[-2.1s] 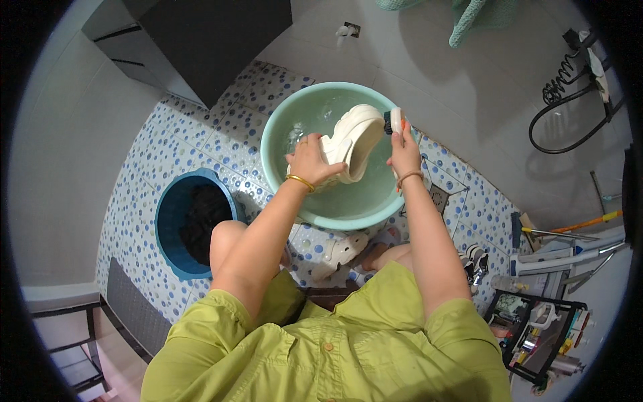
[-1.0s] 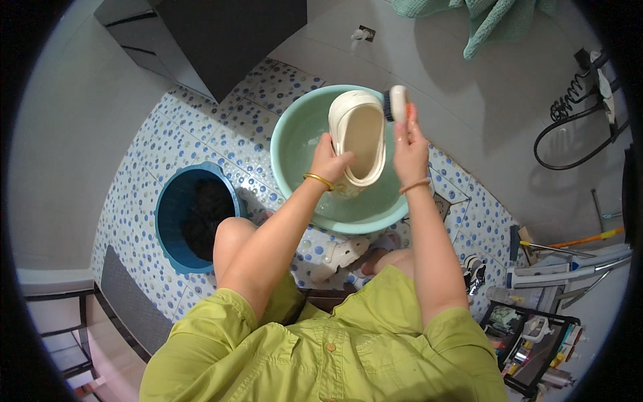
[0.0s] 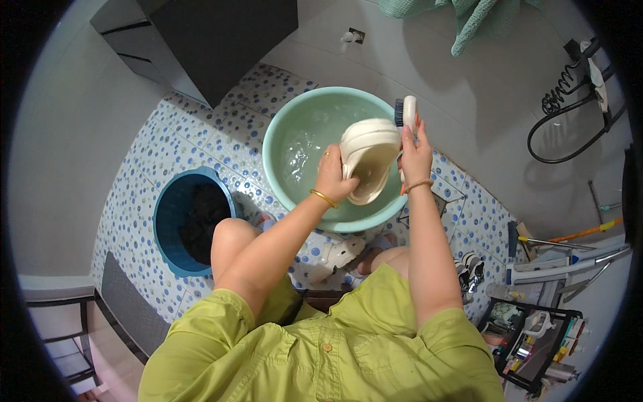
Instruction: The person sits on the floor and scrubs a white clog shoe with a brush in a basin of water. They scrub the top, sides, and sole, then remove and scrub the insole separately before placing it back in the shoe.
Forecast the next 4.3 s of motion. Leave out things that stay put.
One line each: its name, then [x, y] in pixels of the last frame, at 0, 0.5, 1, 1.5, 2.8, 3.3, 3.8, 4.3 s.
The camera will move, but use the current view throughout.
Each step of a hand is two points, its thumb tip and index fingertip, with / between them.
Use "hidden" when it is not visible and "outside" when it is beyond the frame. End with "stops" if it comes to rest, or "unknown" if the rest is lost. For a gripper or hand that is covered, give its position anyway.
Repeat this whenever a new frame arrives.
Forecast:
white clog with charms: [369, 158] [351, 150] [345, 151] [342, 155] [335, 146] [339, 154] [329, 149] [339, 140]
white scrub brush: [408, 121] [379, 114] [379, 115] [376, 119] [361, 138] [373, 127] [373, 137] [323, 155]
orange brush cap: [417, 120] [389, 110] [388, 116] [386, 118] [367, 137] [378, 126] [377, 134] [326, 153]
left hand: [354, 175]/[343, 151] [348, 143]/[350, 117] [348, 143]/[338, 111] [349, 146]/[331, 113] [349, 156]/[336, 134] [346, 165]/[330, 142] [315, 165]/[306, 134] [313, 166]/[303, 145]
right hand: [401, 128]/[415, 116] [370, 133]/[387, 110] [352, 145]/[391, 113] [356, 141]/[391, 117] [362, 164]/[374, 132] [375, 143]/[385, 123] [370, 149]/[378, 132] [339, 169]/[340, 147]

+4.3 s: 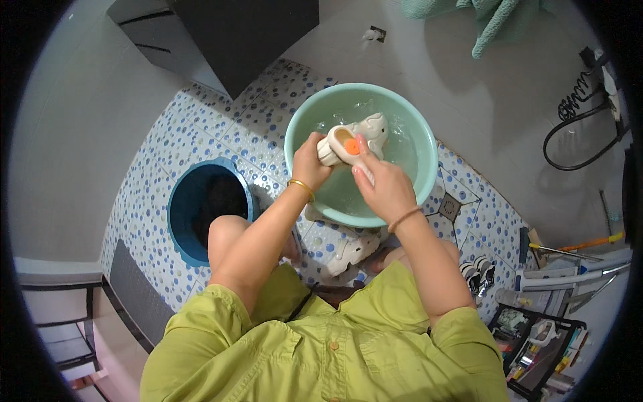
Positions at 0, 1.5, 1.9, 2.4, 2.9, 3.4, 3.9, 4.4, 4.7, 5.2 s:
white clog with charms: [364, 136] [366, 130] [354, 146] [364, 138] [372, 128] [362, 142] [362, 144] [350, 147] [360, 141] [375, 102]
white scrub brush: [349, 149] [343, 145] [383, 126] [404, 146] [359, 129] [380, 140] [401, 139] [372, 132] [411, 132] [415, 123]
orange brush cap: [352, 147] [348, 143] [390, 125] [405, 146] [363, 130] [382, 140] [404, 138] [377, 132] [417, 133] hidden
left hand: [337, 160]/[327, 139] [348, 155]/[332, 138] [348, 168]/[333, 144] [338, 178]/[329, 133] [337, 176]/[329, 150] [337, 178]/[331, 156] [337, 176]/[327, 156] [343, 170]/[332, 154] [346, 168]/[340, 148] [353, 151]/[343, 118]
right hand: [364, 163]/[366, 142] [351, 166]/[357, 137] [382, 142]/[391, 121] [403, 158]/[414, 141] [367, 149]/[374, 127] [381, 158]/[388, 133] [400, 155]/[413, 138] [382, 147]/[391, 127] [407, 138]/[420, 130] [410, 133]/[416, 132]

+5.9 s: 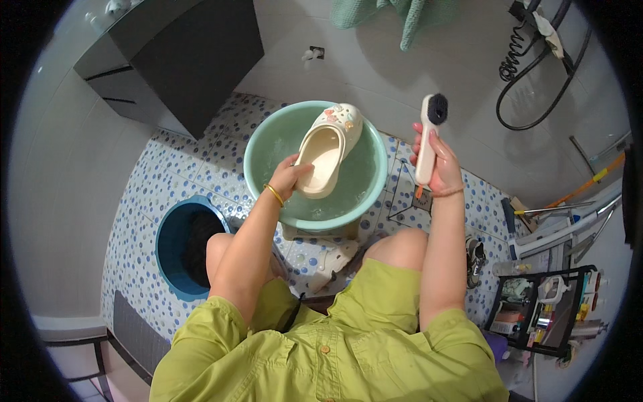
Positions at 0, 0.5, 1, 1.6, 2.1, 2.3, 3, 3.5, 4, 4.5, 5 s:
white clog with charms: [328, 150] [325, 157] [334, 167] stops
white scrub brush: [429, 136] [456, 188] [448, 205] [431, 227] [437, 224] [440, 225] [434, 225] [422, 227] [423, 230] [429, 227] [422, 227]
orange brush cap: hidden hidden hidden [437, 219] [437, 229] [438, 230] [437, 229] [431, 228] [451, 242] stops
left hand: [310, 164]/[306, 156] [307, 164]/[295, 151] [447, 218]/[433, 197] [432, 217]/[433, 210] [437, 224]/[438, 230] [438, 231]/[439, 223] [430, 234]/[425, 211] [420, 223]/[427, 223] [417, 222]/[428, 228] [425, 237]/[432, 224] [419, 237]/[415, 220]
right hand: [433, 130]/[416, 127] [466, 189]/[445, 177] [440, 227]/[451, 209] [449, 236]/[442, 232] [446, 232]/[449, 223] [442, 231]/[452, 215] [437, 233]/[441, 228] [437, 227]/[439, 223] [457, 240]/[454, 236] [448, 237]/[447, 232] [445, 241]/[447, 238]

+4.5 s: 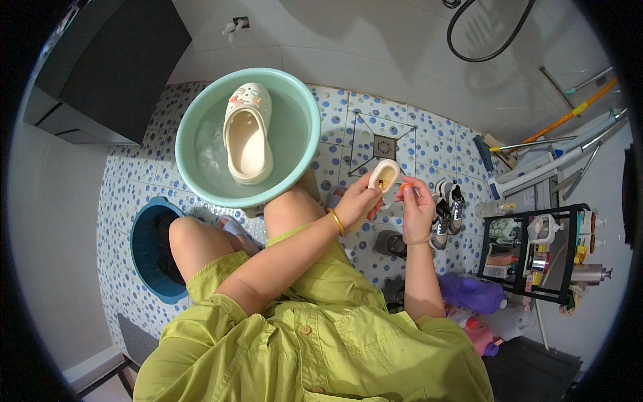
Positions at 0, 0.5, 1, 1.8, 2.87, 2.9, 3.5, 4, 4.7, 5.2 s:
white scrub brush: [382, 179] [378, 179] [387, 184] [392, 183] [242, 120] [243, 121] [247, 113] [239, 114] [240, 125] [243, 111]
orange brush cap: [406, 188] [408, 190] [388, 193] [389, 194] [243, 136] [244, 137] [249, 128] [241, 122] [236, 121] [244, 121]
left hand: [379, 191]/[386, 175] [375, 191]/[369, 173] [382, 202]/[375, 171] [384, 201]/[378, 169] [248, 147]/[220, 105] [248, 146]/[221, 104] [250, 140]/[224, 97] [242, 130]/[234, 107] [233, 123]/[248, 131] [242, 123]/[237, 111]
right hand: [406, 187]/[404, 181] [405, 191]/[407, 188] [389, 194]/[394, 189] [388, 194]/[400, 177] [243, 139]/[252, 113] [244, 139]/[253, 112] [244, 130]/[256, 108] [242, 124]/[248, 106] [248, 114]/[254, 110] [245, 113]/[253, 109]

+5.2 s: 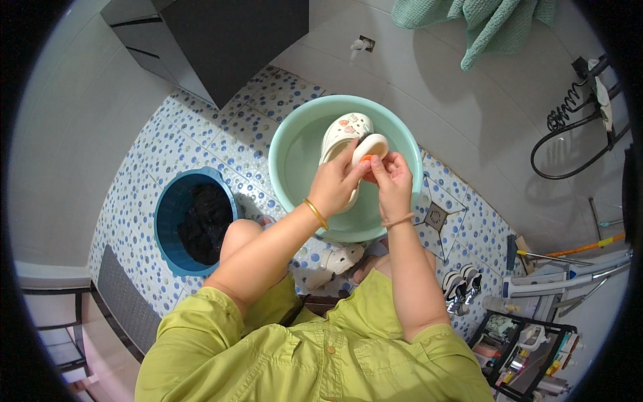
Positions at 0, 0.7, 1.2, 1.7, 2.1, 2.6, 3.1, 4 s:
white scrub brush: [370, 151] [376, 153] [380, 158] [375, 163] [375, 165] [372, 149] [374, 147] [368, 148]
orange brush cap: [367, 160] [374, 166] [374, 172] [371, 178] [372, 179] [372, 162] [374, 160] [391, 159]
left hand: [368, 164]/[361, 146] [369, 175]/[358, 135] [369, 183]/[361, 129] [367, 184]/[368, 141] [370, 181]/[366, 137] [366, 174]/[358, 134] [368, 171]/[357, 132] [362, 165]/[365, 138]
right hand: [374, 155]/[377, 152] [372, 164]/[383, 152] [371, 177]/[392, 154] [367, 178]/[393, 162] [368, 177]/[393, 158] [374, 165]/[380, 159] [374, 164]/[381, 159] [388, 157]/[384, 144]

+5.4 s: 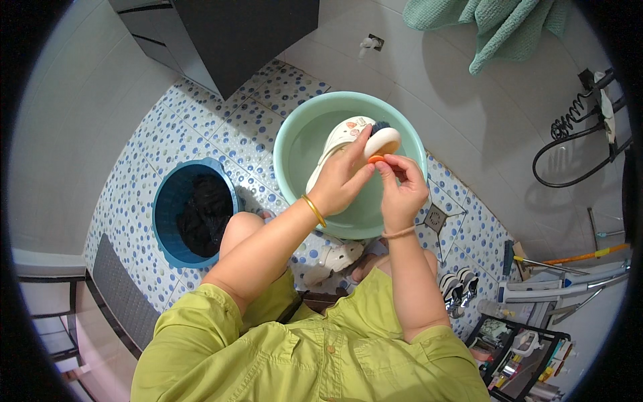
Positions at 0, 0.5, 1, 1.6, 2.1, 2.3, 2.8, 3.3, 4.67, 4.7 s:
white scrub brush: [382, 144] [387, 147] [390, 153] [387, 149] [382, 153] [389, 155] [365, 154] [369, 154] [370, 147] [370, 147]
orange brush cap: [377, 159] [381, 161] [383, 167] [380, 163] [376, 164] [383, 167] [363, 160] [365, 162] [366, 155] [366, 155]
left hand: [372, 167]/[368, 127] [375, 169]/[376, 132] [377, 173]/[381, 137] [373, 165]/[372, 136] [370, 167]/[369, 141] [374, 171]/[374, 144] [362, 162]/[372, 164] [363, 171]/[357, 151] [359, 158]/[359, 142] [359, 159]/[359, 141]
right hand: [378, 162]/[385, 158] [383, 165]/[394, 159] [385, 167]/[396, 148] [381, 165]/[394, 148] [377, 166]/[391, 154] [382, 165]/[392, 156] [368, 169]/[368, 161] stops

